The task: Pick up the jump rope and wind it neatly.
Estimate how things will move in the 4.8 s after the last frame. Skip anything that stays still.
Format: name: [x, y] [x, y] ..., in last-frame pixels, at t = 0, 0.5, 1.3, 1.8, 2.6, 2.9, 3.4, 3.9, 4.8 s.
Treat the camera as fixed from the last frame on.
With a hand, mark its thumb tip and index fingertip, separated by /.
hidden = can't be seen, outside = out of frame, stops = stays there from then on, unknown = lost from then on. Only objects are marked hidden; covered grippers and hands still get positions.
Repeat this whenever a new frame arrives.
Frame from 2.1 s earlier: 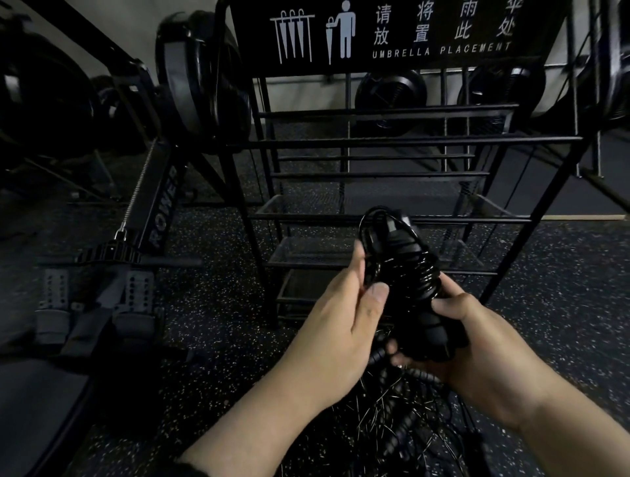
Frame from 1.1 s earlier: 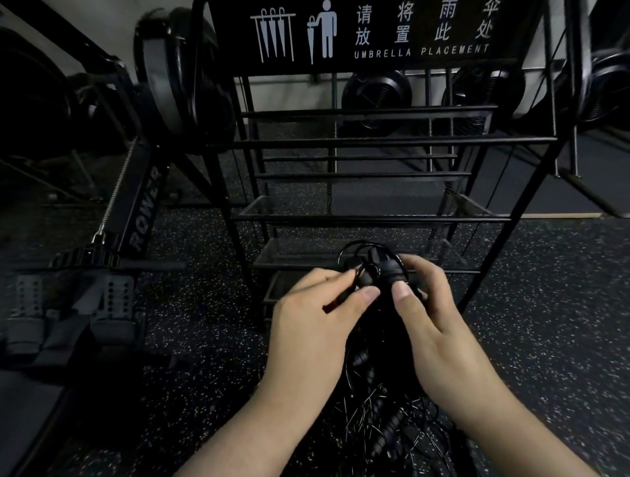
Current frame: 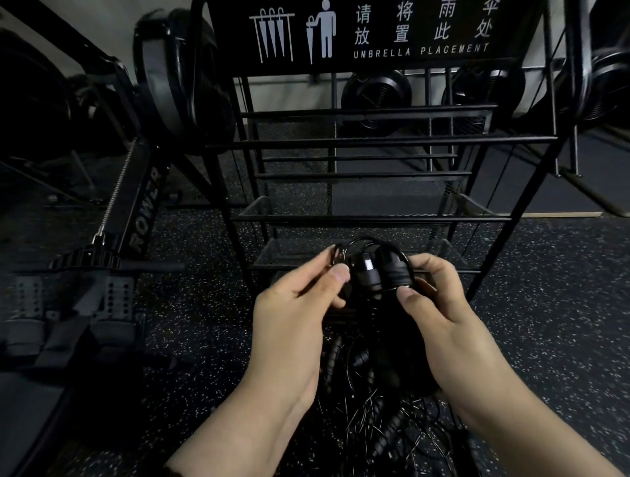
black jump rope with foam handles: [384, 310] [389, 310] [384, 316] [385, 319] [390, 314] [387, 314] [388, 316] [395, 313] [369, 306]
left hand: [349, 272]/[343, 251] [354, 273]/[345, 243] [369, 299]/[381, 281] [367, 306]/[385, 288] [375, 297]/[387, 297] [369, 293]/[386, 292] [369, 300]/[382, 296] [380, 305]/[383, 282] [355, 287]/[368, 282]
right hand: [403, 284]/[402, 265] [404, 283]/[402, 264] [391, 303]/[398, 281] [393, 304]/[400, 283] [396, 295]/[404, 279] [393, 295]/[401, 276] [386, 301]/[399, 278] [397, 292]/[406, 275] [370, 302]/[365, 292]

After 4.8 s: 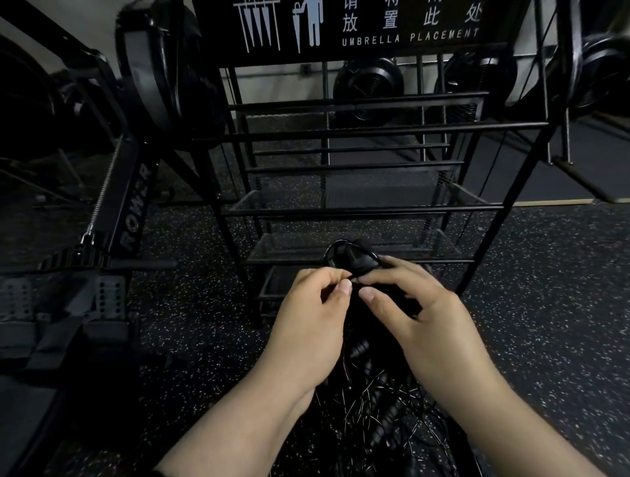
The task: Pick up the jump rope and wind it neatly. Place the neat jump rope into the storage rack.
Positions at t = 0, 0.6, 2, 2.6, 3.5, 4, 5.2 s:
black jump rope with foam handles: [360, 297] [380, 279] [347, 284] [298, 271] [242, 99] [245, 121] hidden
left hand: [347, 279]/[359, 274] [402, 320]/[372, 261] [342, 267]/[358, 280] [283, 248]/[301, 263] [182, 176]/[199, 191] [190, 184]/[207, 191] [312, 312]/[314, 325]
right hand: [361, 294]/[356, 284] [399, 275]/[396, 282] [360, 301]/[357, 286] [301, 299]/[313, 273] [234, 100]/[243, 103] [242, 105]/[255, 109] [365, 346]/[361, 357]

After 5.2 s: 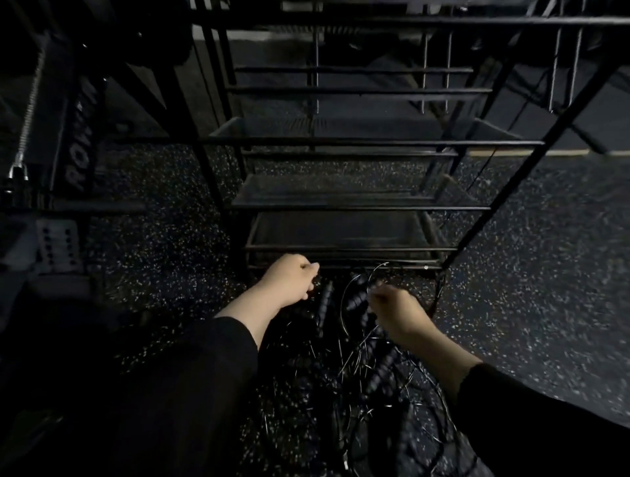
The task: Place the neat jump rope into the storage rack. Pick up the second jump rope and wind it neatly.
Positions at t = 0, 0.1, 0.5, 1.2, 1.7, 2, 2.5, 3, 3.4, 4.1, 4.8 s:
black jump rope with foam handles: hidden hidden [303, 365] [305, 362] [317, 338] [333, 294] [346, 260] [368, 233] [219, 103] [361, 204] [276, 150]
left hand: [316, 263]/[317, 278] [306, 271]/[308, 284] [277, 287]/[283, 295] [266, 288]/[271, 297] [269, 280]/[273, 290] [272, 268]/[277, 275] [338, 273]/[334, 234] [361, 255]/[342, 221] [231, 91]/[252, 124] [383, 257]/[382, 237] [325, 166]/[315, 166]
right hand: [374, 299]/[369, 312] [361, 315]/[356, 322] [309, 371]/[298, 363] [299, 382]/[304, 381] [317, 348]/[319, 326] [330, 306]/[339, 285] [356, 270]/[357, 261] [382, 246]/[381, 222] [414, 234]/[415, 247] [482, 165]/[437, 193] [354, 251]/[351, 253]

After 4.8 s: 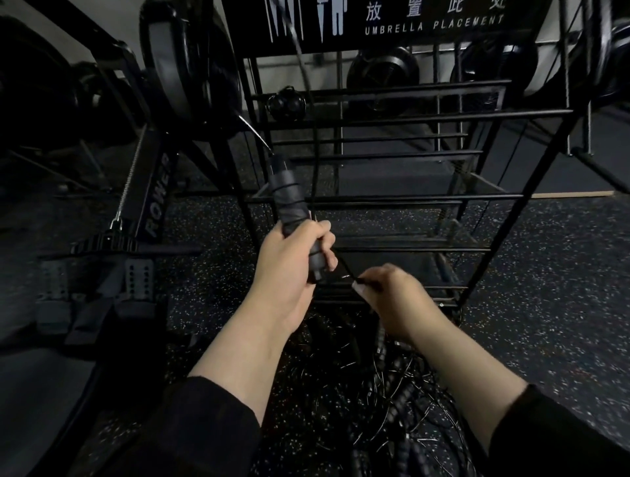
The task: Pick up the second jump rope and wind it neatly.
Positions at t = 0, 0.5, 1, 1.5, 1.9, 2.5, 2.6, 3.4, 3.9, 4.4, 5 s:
black jump rope with foam handles: [297, 214] [322, 238] [307, 211] [290, 220] [280, 213] [337, 252] [321, 239] [322, 260] [349, 273] [329, 287] [339, 293]
left hand: [326, 226]/[318, 227] [343, 255]/[340, 253] [322, 233]/[314, 232] [318, 235]/[309, 232] [309, 221]/[307, 217] [352, 278]/[352, 275] [341, 263]/[336, 260] [337, 274]/[337, 272] [359, 292]/[360, 287] [341, 275]/[345, 284] [282, 267]/[291, 273]
right hand: [354, 283]/[354, 285] [378, 226]/[374, 225] [395, 230]/[396, 225] [357, 284]/[350, 272] [350, 268]/[349, 288] [384, 207]/[366, 213] [375, 222]/[366, 216] [392, 214]/[369, 235] [421, 198]/[395, 211] [318, 295]/[320, 309] [364, 270]/[361, 280]

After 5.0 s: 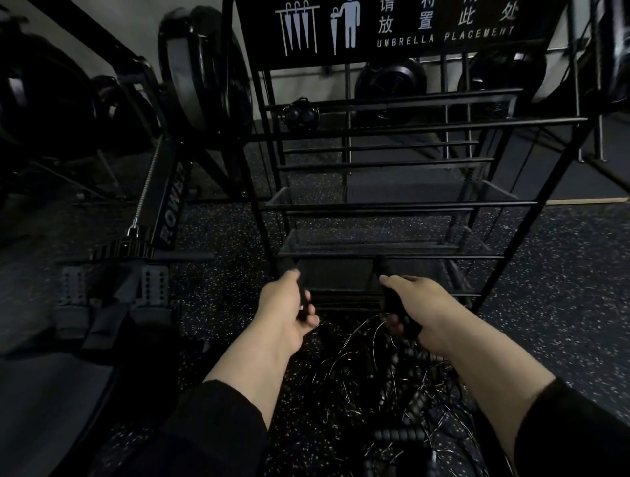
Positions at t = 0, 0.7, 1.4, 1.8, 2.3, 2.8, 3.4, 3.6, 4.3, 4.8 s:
black jump rope with foam handles: [354, 300] [395, 302] [389, 295] [387, 294] [395, 274] [397, 317] [383, 348] [402, 279] [392, 313] [357, 362]
left hand: [298, 274]/[306, 280] [394, 291]/[399, 296] [371, 235]/[377, 255] [321, 221]/[352, 228] [365, 280]/[372, 293] [378, 320]/[375, 328] [379, 315]/[377, 316] [362, 302]/[368, 312] [374, 314]/[371, 322] [378, 302]/[373, 312]
right hand: [379, 277]/[377, 287] [399, 305]/[384, 296] [404, 273]/[353, 295] [411, 270]/[357, 286] [414, 257]/[379, 281] [383, 328]/[379, 301] [408, 358]/[381, 347] [438, 297]/[413, 276] [392, 331]/[395, 306] [385, 385]/[358, 339]

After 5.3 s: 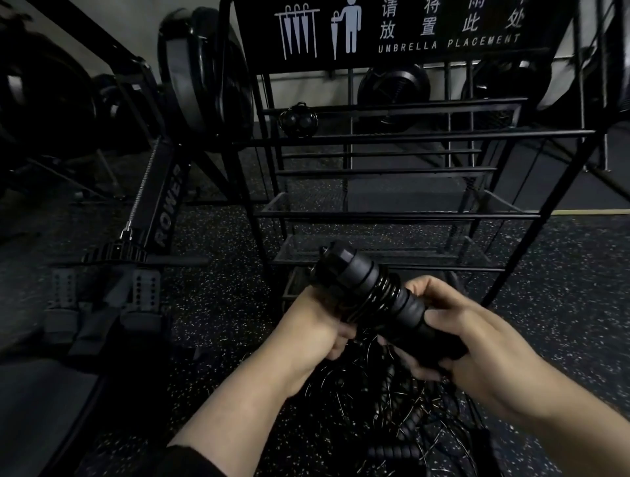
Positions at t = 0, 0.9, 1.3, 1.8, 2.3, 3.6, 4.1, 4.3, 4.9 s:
black jump rope with foam handles: [384, 301] [380, 353] [335, 425] [365, 317] [388, 292] [389, 297] [386, 277] [388, 280] [394, 314]
left hand: [345, 306]/[354, 316] [366, 327]/[370, 330] [375, 345]/[380, 346] [334, 362]/[346, 394] [375, 320]/[359, 342] [347, 307]/[349, 331] [359, 301]/[353, 327] [364, 312]/[375, 321] [362, 325]/[358, 334]
right hand: [420, 320]/[410, 313] [371, 379]/[366, 344] [380, 439]/[367, 387] [408, 373]/[420, 308] [391, 323]/[418, 296] [424, 352]/[446, 292] [401, 316]/[416, 254] [398, 315]/[416, 253] [414, 349]/[393, 281]

